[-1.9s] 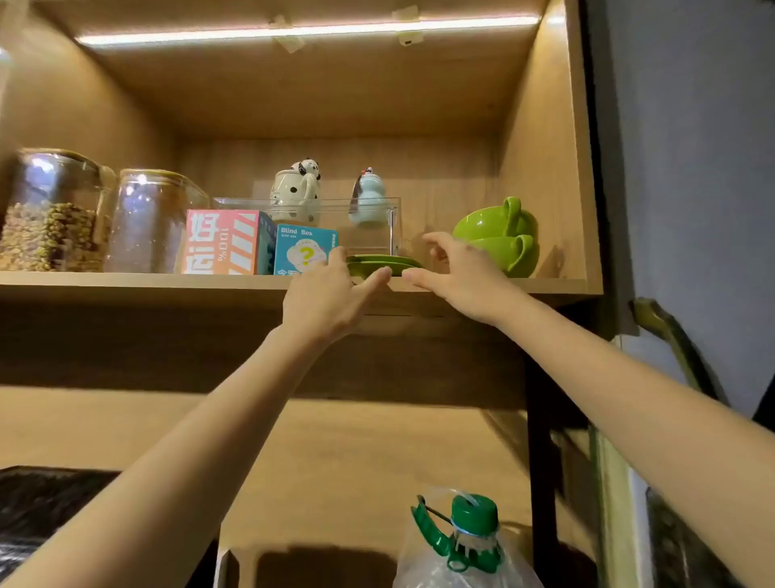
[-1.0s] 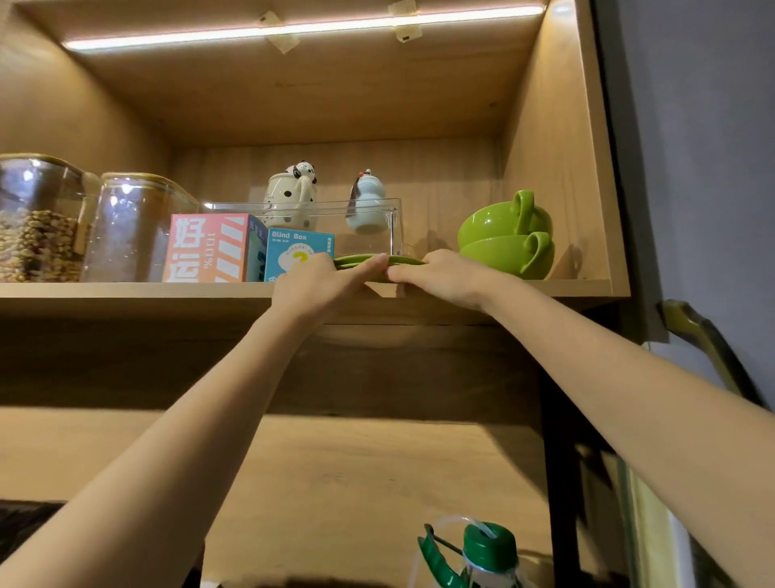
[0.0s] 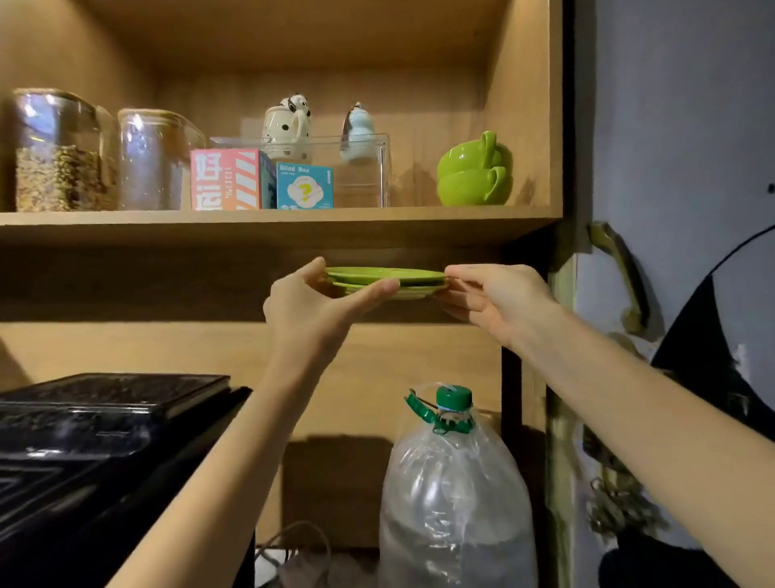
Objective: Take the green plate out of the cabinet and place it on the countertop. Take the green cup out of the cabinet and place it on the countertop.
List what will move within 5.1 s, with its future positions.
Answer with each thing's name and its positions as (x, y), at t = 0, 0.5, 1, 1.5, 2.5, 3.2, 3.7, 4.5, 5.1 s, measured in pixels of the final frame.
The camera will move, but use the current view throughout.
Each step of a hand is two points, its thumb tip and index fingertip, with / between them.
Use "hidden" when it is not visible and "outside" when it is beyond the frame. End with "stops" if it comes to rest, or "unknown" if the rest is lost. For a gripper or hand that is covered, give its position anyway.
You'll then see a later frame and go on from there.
green saucer: (386, 274) (377, 550) outside outside outside outside stops
green saucer: (392, 290) outside outside outside outside outside stops
left hand: (400, 281)/(327, 252) outside/(316, 510) outside outside outside outside (488, 371)/(492, 383) (481, 172)/(445, 139) unknown
right hand: (450, 278)/(444, 278) (449, 531)/(447, 513) outside outside outside outside (505, 378)/(488, 355) (499, 183)/(511, 150) (501, 144)/(501, 167)

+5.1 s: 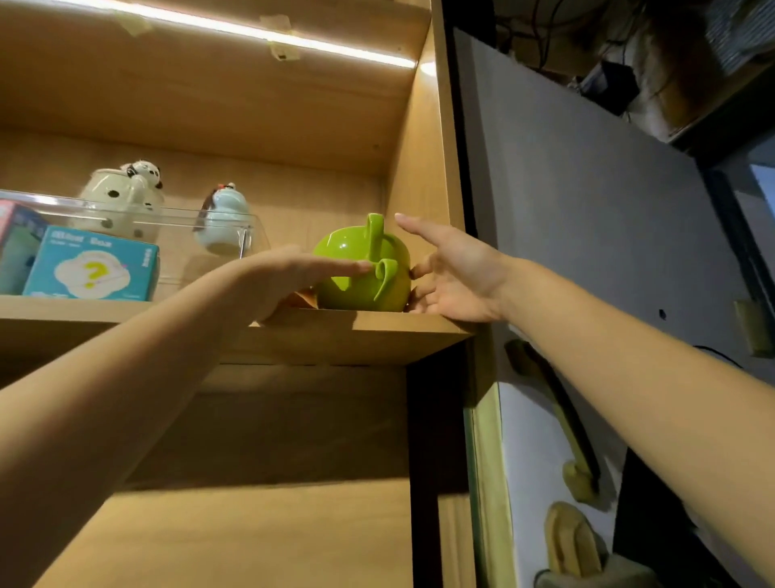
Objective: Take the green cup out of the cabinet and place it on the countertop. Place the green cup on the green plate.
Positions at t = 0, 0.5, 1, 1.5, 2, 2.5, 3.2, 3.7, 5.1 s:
green cup: (361, 245) (358, 222) (356, 157) outside hidden hidden hidden hidden hidden
green cup: (362, 285) (359, 276) (354, 242) hidden hidden hidden hidden hidden hidden
right hand: (388, 228)/(394, 264) (413, 201)/(413, 261) (457, 130)/(432, 227) (531, 488)/(409, 542) unknown

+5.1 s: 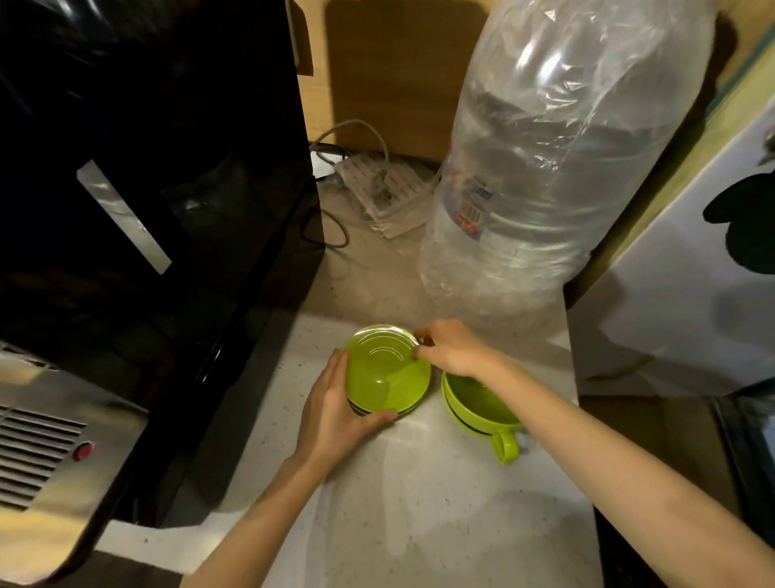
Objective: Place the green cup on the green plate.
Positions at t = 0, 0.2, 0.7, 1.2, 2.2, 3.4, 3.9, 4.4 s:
green saucer: (386, 367) (385, 368) (358, 400) (346, 493) (359, 487) (365, 479) stops
green cup: (484, 399) (484, 399) (484, 399) (484, 399) (484, 399) (490, 389) (492, 383) (418, 336)
left hand: (399, 415)/(348, 344) (400, 416)/(354, 342) (366, 457)/(323, 360) (348, 566)/(319, 450) (355, 557)/(335, 443) (501, 443)/(457, 375) (506, 434)/(472, 363) (425, 391)/(379, 316)
right hand: (412, 349)/(415, 348) (417, 345)/(418, 351) (403, 359)/(420, 374) (393, 455)/(411, 457) (395, 464)/(412, 463) (527, 403)/(528, 378) (517, 397)/(506, 372) (458, 343)/(458, 320)

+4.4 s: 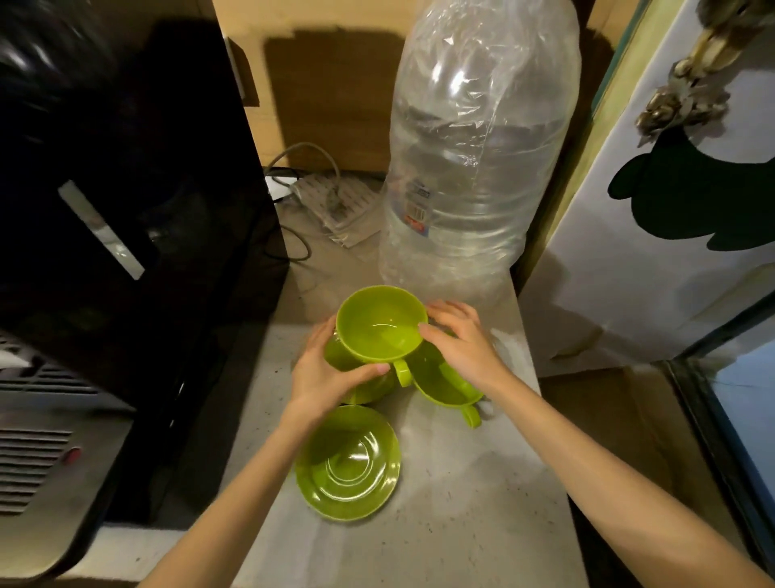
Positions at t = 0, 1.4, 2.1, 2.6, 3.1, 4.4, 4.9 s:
green cup: (381, 324) (354, 349) stops
green cup: (443, 377) (443, 377) (448, 368) (450, 369) (444, 363) (344, 453) (346, 454)
left hand: (392, 369)/(344, 311) (365, 391)/(330, 338) (436, 392)/(431, 403) (433, 388)/(431, 375) (420, 381)/(430, 373) (317, 487)/(322, 461) (291, 472)/(302, 470)
right hand: (418, 325)/(416, 306) (387, 349)/(389, 329) (474, 361)/(480, 335) (482, 370)/(475, 354) (479, 366)/(471, 345) (385, 450)/(375, 419) (399, 426)/(392, 429)

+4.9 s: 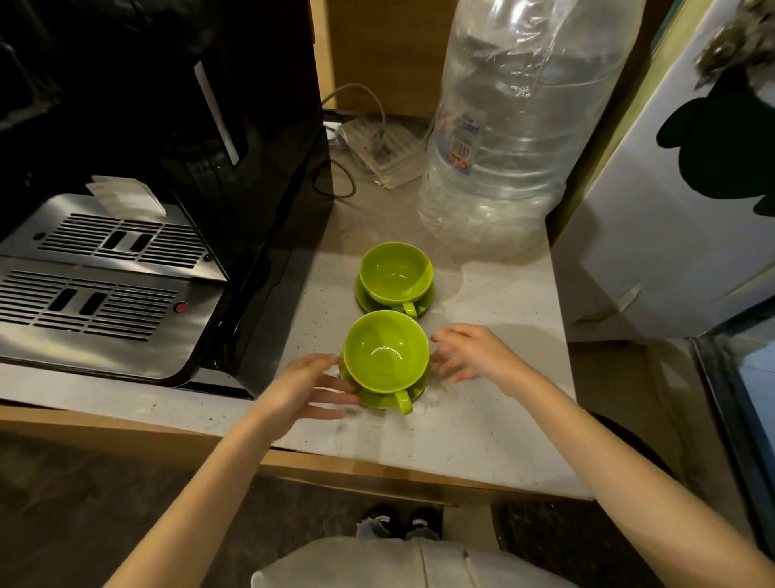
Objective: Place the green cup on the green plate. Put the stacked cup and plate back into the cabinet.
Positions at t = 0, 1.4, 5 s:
left hand: (341, 359)/(348, 362) (354, 377)/(358, 381) unknown
right hand: (434, 334)/(426, 340) (426, 362)/(432, 364) unknown

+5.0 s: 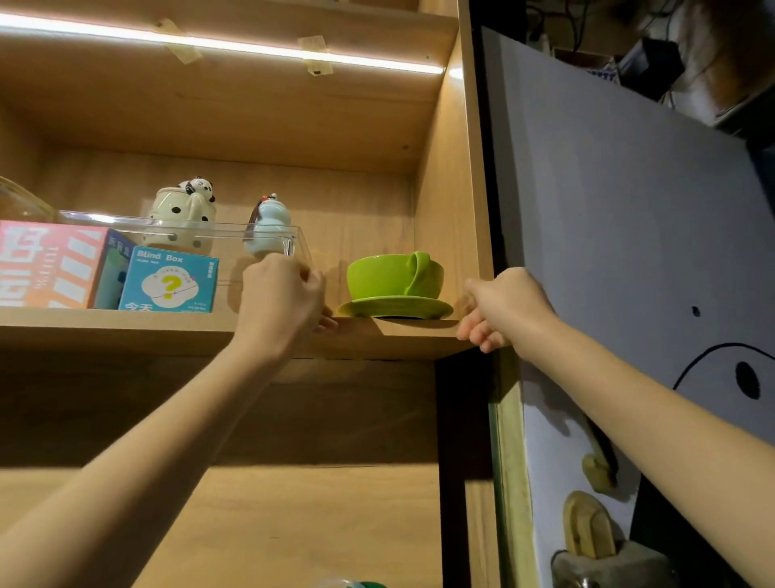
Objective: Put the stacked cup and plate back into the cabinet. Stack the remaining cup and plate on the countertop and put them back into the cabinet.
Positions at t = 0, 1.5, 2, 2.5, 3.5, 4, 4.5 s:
left hand: (320, 270)/(324, 294) (354, 342)/(346, 284) outside/(291, 440) unknown
right hand: (471, 283)/(464, 310) (445, 367)/(439, 306) outside/(360, 469) unknown

